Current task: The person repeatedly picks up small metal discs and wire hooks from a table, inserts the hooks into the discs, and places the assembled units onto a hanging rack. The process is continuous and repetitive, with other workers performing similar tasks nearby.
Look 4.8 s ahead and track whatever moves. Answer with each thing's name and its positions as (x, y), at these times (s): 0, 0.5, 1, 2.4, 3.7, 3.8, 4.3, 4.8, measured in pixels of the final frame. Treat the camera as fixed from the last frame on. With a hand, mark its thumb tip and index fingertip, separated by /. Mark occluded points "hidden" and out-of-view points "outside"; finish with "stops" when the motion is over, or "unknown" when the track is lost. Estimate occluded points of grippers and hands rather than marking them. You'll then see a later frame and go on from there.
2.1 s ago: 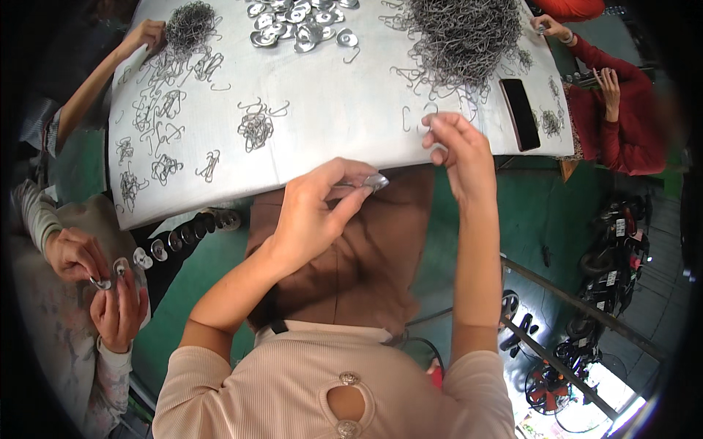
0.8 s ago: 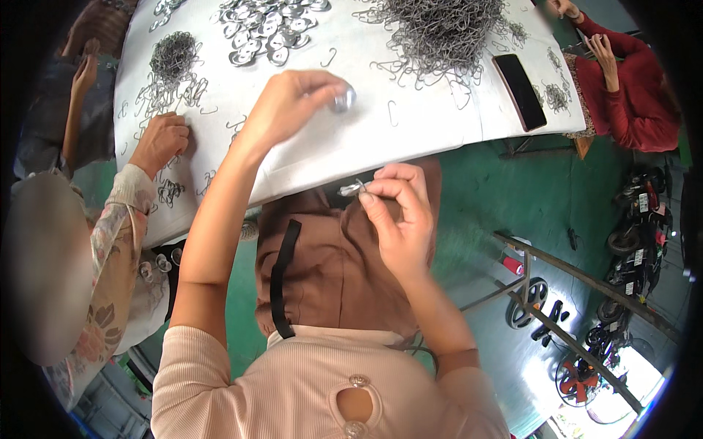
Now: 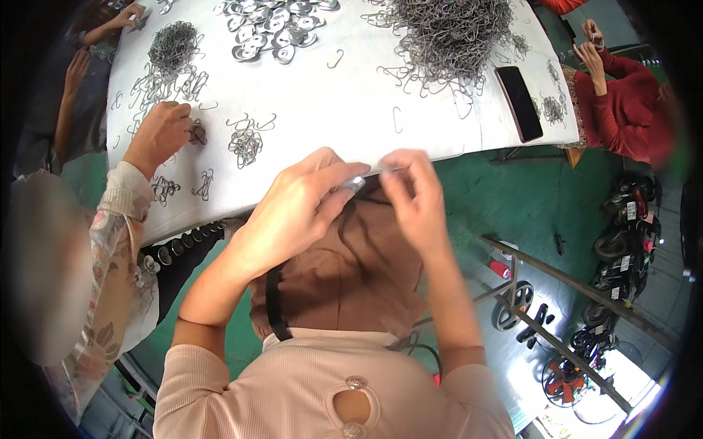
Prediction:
chain of linked metal discs and hooks: (354, 183) (350, 197) (353, 200) (366, 190) (356, 185) (360, 191) (361, 194) (370, 189)
wire hook: (395, 120) (395, 120) (395, 120) (395, 120) (395, 120) (400, 118) (393, 153) (385, 182)
shiny metal disc: hidden (283, 52) (283, 52) (283, 52) (356, 185) (359, 191) (360, 195) hidden
left hand: (337, 194)/(360, 169) (341, 208)/(358, 189) (345, 211)/(358, 190) (306, 79)/(297, 66) (336, 195)/(337, 184) (340, 201)/(341, 189) (344, 205)/(343, 195) (345, 192)/(347, 181)
right hand: (382, 172)/(386, 162) (401, 72)/(392, 57) (381, 69)/(385, 70) (382, 202)/(385, 198) (391, 153)/(393, 151) (400, 121)/(407, 122) (392, 157)/(388, 156) (386, 186)/(388, 181)

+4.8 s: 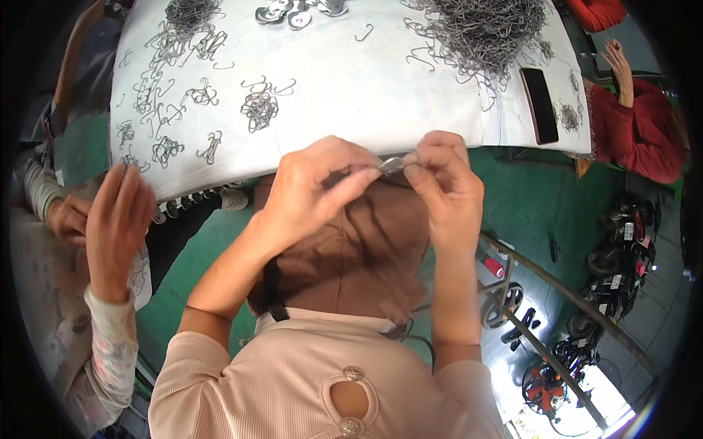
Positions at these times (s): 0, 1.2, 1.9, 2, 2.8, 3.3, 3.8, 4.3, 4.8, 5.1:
chain of linked metal discs and hooks: (390, 167) (380, 167) (372, 186) (372, 188) (370, 176) (381, 164) (385, 170) (383, 180) (377, 178) (384, 168)
wire hook: (365, 33) (365, 33) (364, 40) (368, 48) (385, 167) hidden hidden hidden hidden hidden
shiny metal disc: hidden (381, 165) (372, 186) (372, 188) hidden hidden hidden hidden hidden hidden
shiny metal disc: hidden hidden hidden hidden hidden (328, 3) (336, 9) (386, 88) (387, 166) (391, 171)
left hand: (363, 167)/(366, 156) (367, 174)/(375, 157) (364, 198)/(371, 177) (361, 200)/(372, 179) (361, 191)/(376, 169) (339, 54)/(341, 46) (333, 6)/outside (364, 82)/(364, 78) (365, 170)/(369, 158) (366, 177)/(372, 163)
right hand: (407, 166)/(409, 160) (378, 178)/(389, 172) (370, 42)/(371, 37) (374, 48)/(375, 44) (389, 173)/(391, 169) (406, 180)/(411, 176) (402, 185)/(403, 180) (393, 185)/(396, 181) (387, 181)/(392, 177) (433, 153)/(438, 150)

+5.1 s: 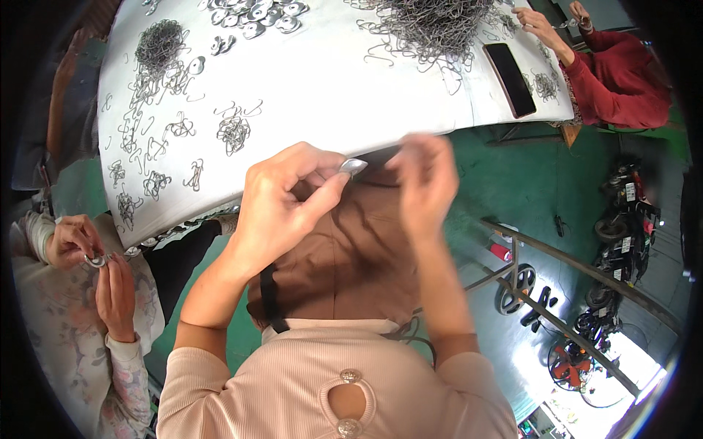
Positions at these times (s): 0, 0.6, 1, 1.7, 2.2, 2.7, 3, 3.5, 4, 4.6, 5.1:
chain of linked metal discs and hooks: (353, 167) (347, 185) (352, 192) (347, 191) (343, 191) (338, 186) (342, 194) (344, 194) (349, 197) (345, 200) (348, 185)
small bunch of wire hooks: (233, 131) (233, 131) (233, 131) (233, 131) (233, 131) (233, 131) (233, 131) (233, 131) (247, 128) (258, 118) (258, 118)
wire hook: hidden hidden hidden hidden (316, 57) (316, 57) (316, 57) (316, 57) (316, 57) (316, 57) (336, 102)
left hand: (336, 178)/(340, 164) (337, 195)/(339, 181) (344, 200)/(347, 189) (337, 205)/(337, 187) (336, 201)/(336, 188) (331, 198)/(332, 185) (336, 204)/(336, 192) (339, 202)/(339, 192) (337, 208)/(338, 195) (334, 210)/(335, 199) (336, 197)/(340, 183)
right hand: (404, 146)/(409, 141) (397, 57)/(405, 58) (473, 87)/(480, 89) (209, 153)/(210, 144) (363, 62)/(370, 41) (370, 26)/(374, 25) (292, 73)/(297, 71) (243, 142)/(232, 106) (249, 144)/(240, 128) (359, 64)/(363, 64) (348, 114)/(344, 108)

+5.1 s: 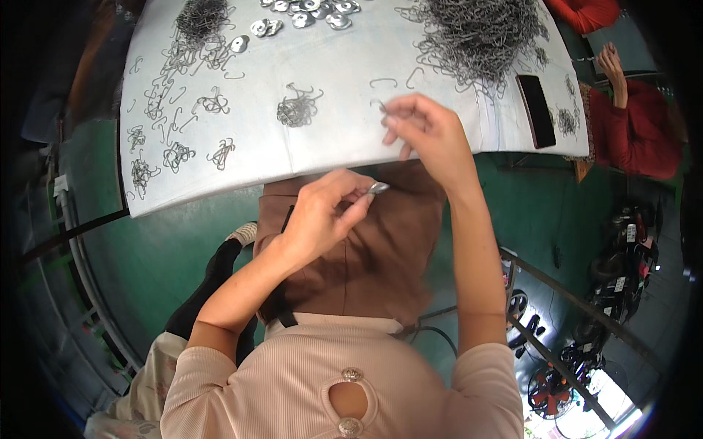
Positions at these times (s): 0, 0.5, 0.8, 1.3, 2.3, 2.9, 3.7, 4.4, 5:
chain of linked metal discs and hooks: (377, 189) (382, 179) (383, 173) (383, 173) (371, 168) (377, 171) (378, 167) (377, 166) (382, 158)
wire hook: (380, 108) (388, 178) hidden hidden hidden hidden hidden hidden hidden
wire hook: (383, 81) (383, 81) (383, 81) (383, 81) (383, 81) (390, 101) (395, 170) hidden hidden
shiny metal disc: (338, 21) (338, 21) (338, 21) (337, 24) (373, 166) (377, 170) hidden hidden hidden
shiny metal disc: hidden hidden hidden hidden (327, 31) (327, 31) (327, 31) (367, 108) (390, 155)
left hand: (363, 199)/(370, 185) (369, 190)/(369, 176) (355, 119)/(351, 111) (334, 24)/(322, 16) (357, 176)/(361, 155) (363, 179)/(367, 160) (341, 47)/(325, 40) (345, 108)/(346, 100) (367, 163)/(369, 154)
right hand: (388, 122)/(384, 115) (390, 182)/(392, 181) (392, 182)/(398, 176) (389, 186)/(397, 180) (403, 134)/(401, 129) (391, 114)/(392, 110) (383, 182)/(394, 176) (380, 175)/(389, 172) (458, 129)/(458, 125)

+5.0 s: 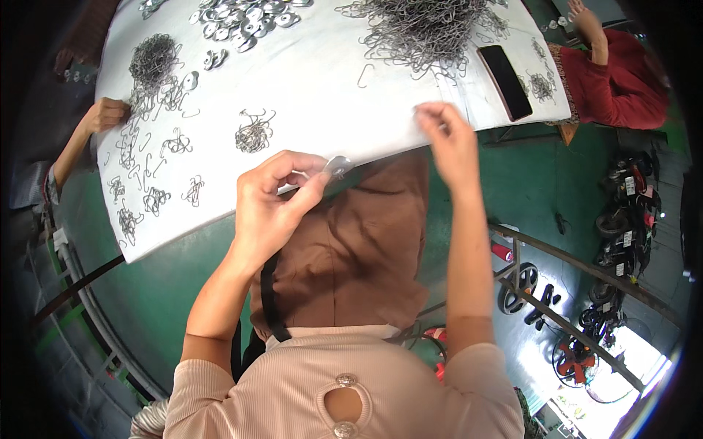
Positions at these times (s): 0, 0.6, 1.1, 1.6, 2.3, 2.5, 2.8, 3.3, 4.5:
wire hook: hidden (422, 88) (361, 161) (365, 168) hidden hidden hidden hidden hidden
shiny metal disc: (190, 81) (190, 81) (190, 81) (190, 81) (342, 139) (346, 155) (340, 164) (331, 177) hidden
left hand: (323, 177)/(325, 167) (321, 185)/(322, 175) (329, 181)/(328, 167) (220, 85)/(212, 81) (332, 135)/(337, 123) (342, 156)/(346, 139) (336, 164)/(339, 150) (324, 180)/(328, 163) (273, 107)/(266, 79)
right hand: (420, 119)/(420, 114) (429, 93)/(429, 93) (367, 170)/(364, 164) (355, 182)/(362, 175) (342, 186)/(347, 178) (345, 184)/(349, 177) (378, 137)/(378, 121) (382, 63)/(387, 60) (357, 173)/(363, 167)

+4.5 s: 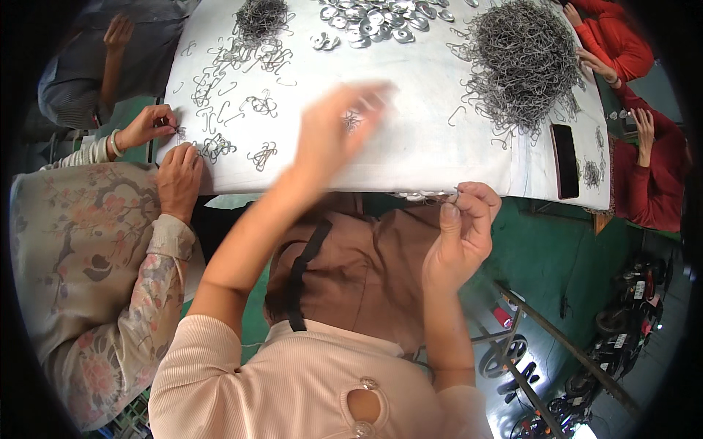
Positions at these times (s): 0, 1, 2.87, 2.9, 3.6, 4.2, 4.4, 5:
chain of linked metal discs and hooks: (428, 196) (425, 196) (441, 213) (442, 210) (436, 216) (419, 207) (429, 201) (425, 207)
shiny metal disc: hidden (438, 175) (441, 212) (442, 209) hidden hidden hidden hidden
shiny metal disc: hidden hidden hidden hidden (379, 87) (432, 191) (439, 195) (425, 207)
left hand: (381, 113)/(384, 85) (423, 186)/(423, 176) (423, 226)/(427, 211) (421, 216)/(425, 201) (377, 85)/(380, 78) (430, 184)/(454, 175) (428, 195)/(466, 176) (414, 216)/(440, 191)
right hand: (440, 202)/(447, 199) (428, 201)/(435, 199) (462, 204)/(466, 200) (462, 207)/(467, 204) (453, 226)/(450, 221) (430, 203)/(436, 200) (431, 201)/(437, 199) (511, 137)/(510, 131)

